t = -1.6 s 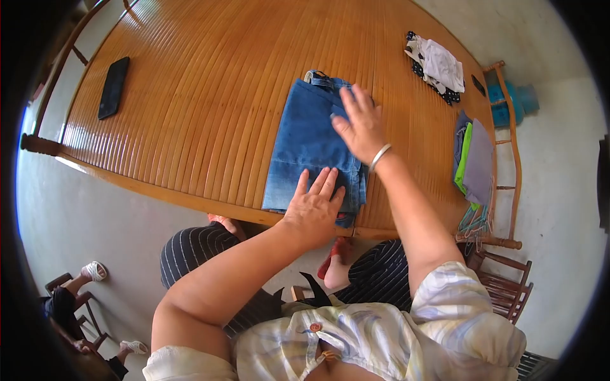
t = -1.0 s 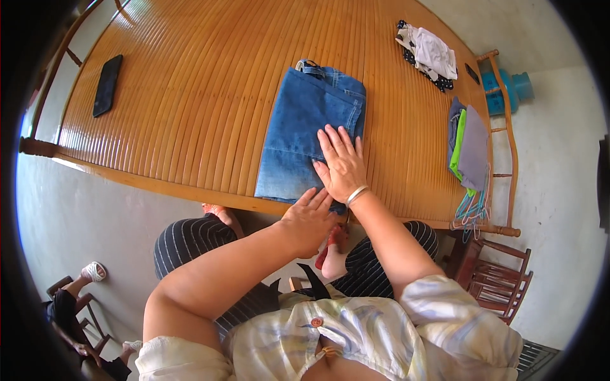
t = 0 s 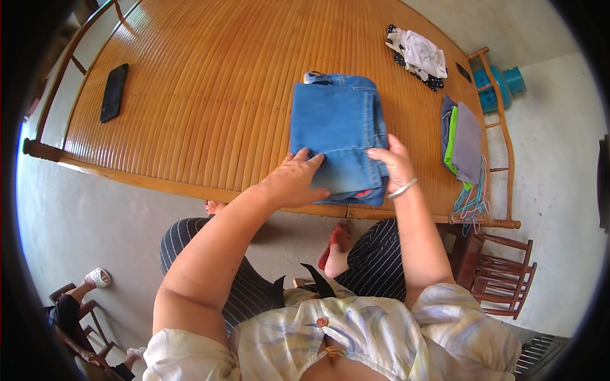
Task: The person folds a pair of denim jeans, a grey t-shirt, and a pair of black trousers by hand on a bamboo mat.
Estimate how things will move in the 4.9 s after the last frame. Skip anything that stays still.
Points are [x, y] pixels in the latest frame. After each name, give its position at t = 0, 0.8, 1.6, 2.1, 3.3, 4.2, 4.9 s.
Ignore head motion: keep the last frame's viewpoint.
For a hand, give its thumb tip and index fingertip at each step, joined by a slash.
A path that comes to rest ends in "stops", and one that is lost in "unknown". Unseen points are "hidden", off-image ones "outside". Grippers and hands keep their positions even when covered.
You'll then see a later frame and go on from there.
folded blue denim jeans: [338, 138] [339, 146] [324, 151] [323, 149] [326, 148] [326, 145] [323, 144]
left hand: [324, 194]/[317, 154] [331, 138]/[336, 133] [307, 155]/[280, 141] [316, 186]/[302, 143] [319, 189]/[314, 152] [319, 200]/[314, 161] [314, 191]/[305, 157]
right hand: [368, 151]/[371, 135] [381, 159]/[381, 144] [321, 124]/[332, 99] [282, 114]/[286, 87] [332, 105]/[338, 84] [328, 185]/[339, 157] [322, 192]/[336, 161]

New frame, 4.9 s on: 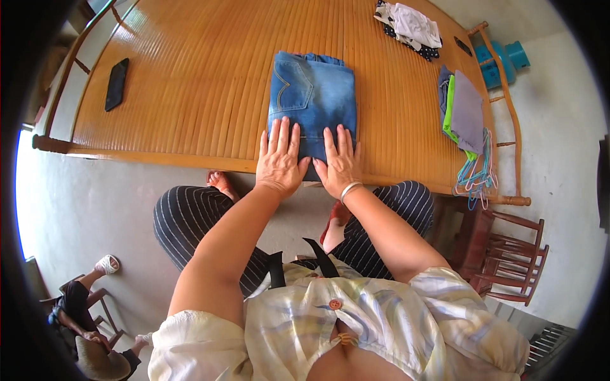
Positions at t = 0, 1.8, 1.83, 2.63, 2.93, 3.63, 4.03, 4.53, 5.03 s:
left hand: [306, 159]/[295, 125] [307, 83]/[291, 58] [311, 83]/[295, 58] [309, 82]/[299, 56] [316, 96]/[307, 68] [303, 158]/[300, 124] [282, 118]/[271, 105] [274, 92]/[261, 96] [289, 101]/[271, 101]
right hand: [316, 160]/[328, 129] [311, 158]/[324, 125] [311, 158]/[324, 125] [309, 157]/[322, 123] [312, 156]/[325, 123] [312, 161]/[323, 127] [308, 165]/[313, 127] [295, 168]/[297, 133] [343, 126]/[345, 122]

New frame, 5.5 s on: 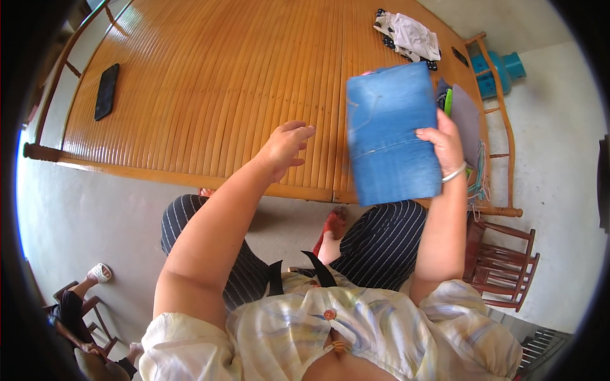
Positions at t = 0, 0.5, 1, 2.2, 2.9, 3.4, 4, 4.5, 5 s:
folded blue denim jeans: [393, 133] [329, 133] [329, 129] [329, 130] [325, 129] [332, 127] [325, 130] [326, 132] [327, 134]
left hand: [313, 128]/[303, 126] [301, 125]/[291, 123] [329, 174]/[331, 134] [345, 207]/[351, 172] [339, 198]/[348, 158] [329, 173]/[327, 137] [341, 180]/[345, 139] [344, 183]/[348, 147] [344, 187]/[350, 151]
right hand: [417, 130]/[414, 112] [320, 168]/[321, 139] [343, 129]/[354, 99] [364, 153]/[372, 135] [348, 158]/[362, 134] [344, 156]/[358, 132] [355, 152]/[358, 131] [315, 123]/[313, 96] [287, 116]/[287, 87]

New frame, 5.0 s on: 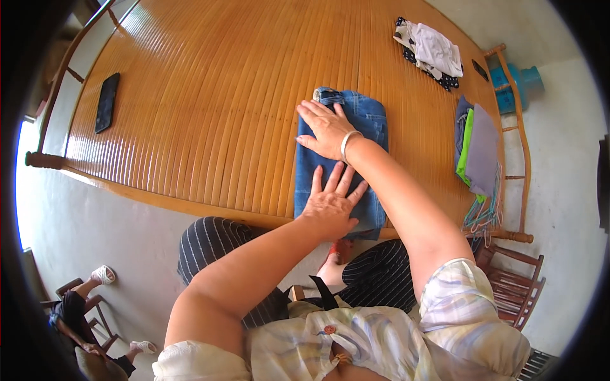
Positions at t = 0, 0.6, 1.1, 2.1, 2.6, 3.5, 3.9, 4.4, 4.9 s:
folded blue denim jeans: [341, 160] [344, 159] [346, 161] [349, 159] [349, 162] [352, 151] stops
right hand: [297, 138]/[299, 104] [344, 120]/[359, 95] [311, 124]/[325, 92] [369, 138]/[377, 118] [377, 185]/[388, 163] [379, 167]/[386, 158] [373, 167]/[396, 143] [362, 178]/[381, 151] [357, 178]/[376, 149]

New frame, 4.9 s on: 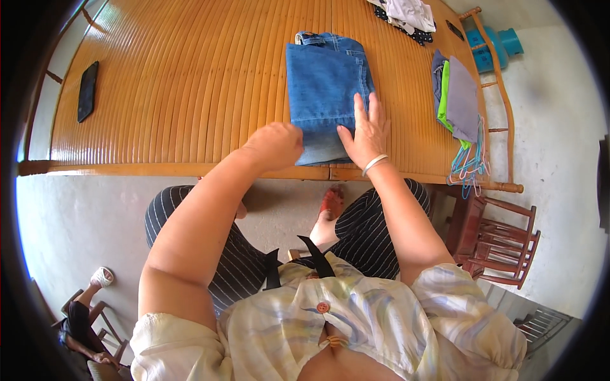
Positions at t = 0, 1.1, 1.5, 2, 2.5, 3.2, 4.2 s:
folded blue denim jeans: [331, 97] [329, 90] [329, 89] [344, 83] [382, 93] [370, 94] [370, 94]
left hand: [296, 150]/[294, 146] [315, 156]/[312, 126] [316, 166]/[315, 126] [330, 156]/[329, 119] [340, 160]/[342, 124] [333, 169]/[344, 130] unknown
right hand: [337, 125]/[353, 95] [303, 81]/[305, 53] [297, 78]/[305, 50] [336, 105]/[350, 82] [377, 104]/[388, 85] [438, 115]/[463, 108] [440, 120]/[456, 103]

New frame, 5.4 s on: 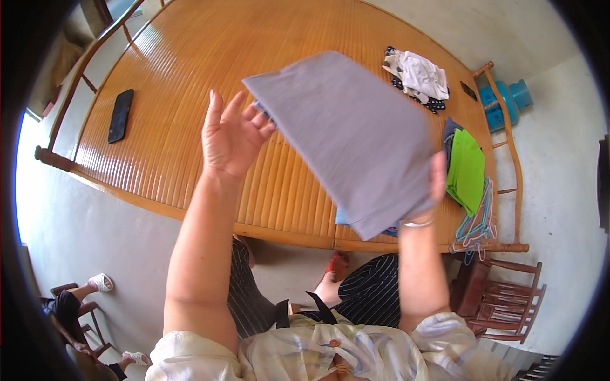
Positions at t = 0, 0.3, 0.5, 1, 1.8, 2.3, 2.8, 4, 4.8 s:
folded blue denim jeans: [343, 217] [343, 217] [343, 217] [343, 217] [395, 151] [386, 152] stops
folded grey garment: [348, 138] [288, 166] [289, 173] [293, 165] [317, 160] [302, 160] [302, 160] [302, 161] [304, 168]
left hand: [206, 98]/[257, 93] [235, 134]/[220, 125] [260, 151]/[241, 137] [247, 133]/[243, 125] [286, 166]/[274, 154] [270, 147]/[268, 143] [292, 165]/[296, 167] [284, 153]/[292, 159] [272, 138]/[279, 132]
right hand: [431, 154]/[402, 135] [329, 195]/[326, 185] [328, 204]/[326, 191] [328, 197]/[329, 190] [385, 176]/[389, 155] [296, 218]/[306, 181] [303, 216]/[304, 180] [297, 215]/[301, 176] [295, 233]/[295, 200]

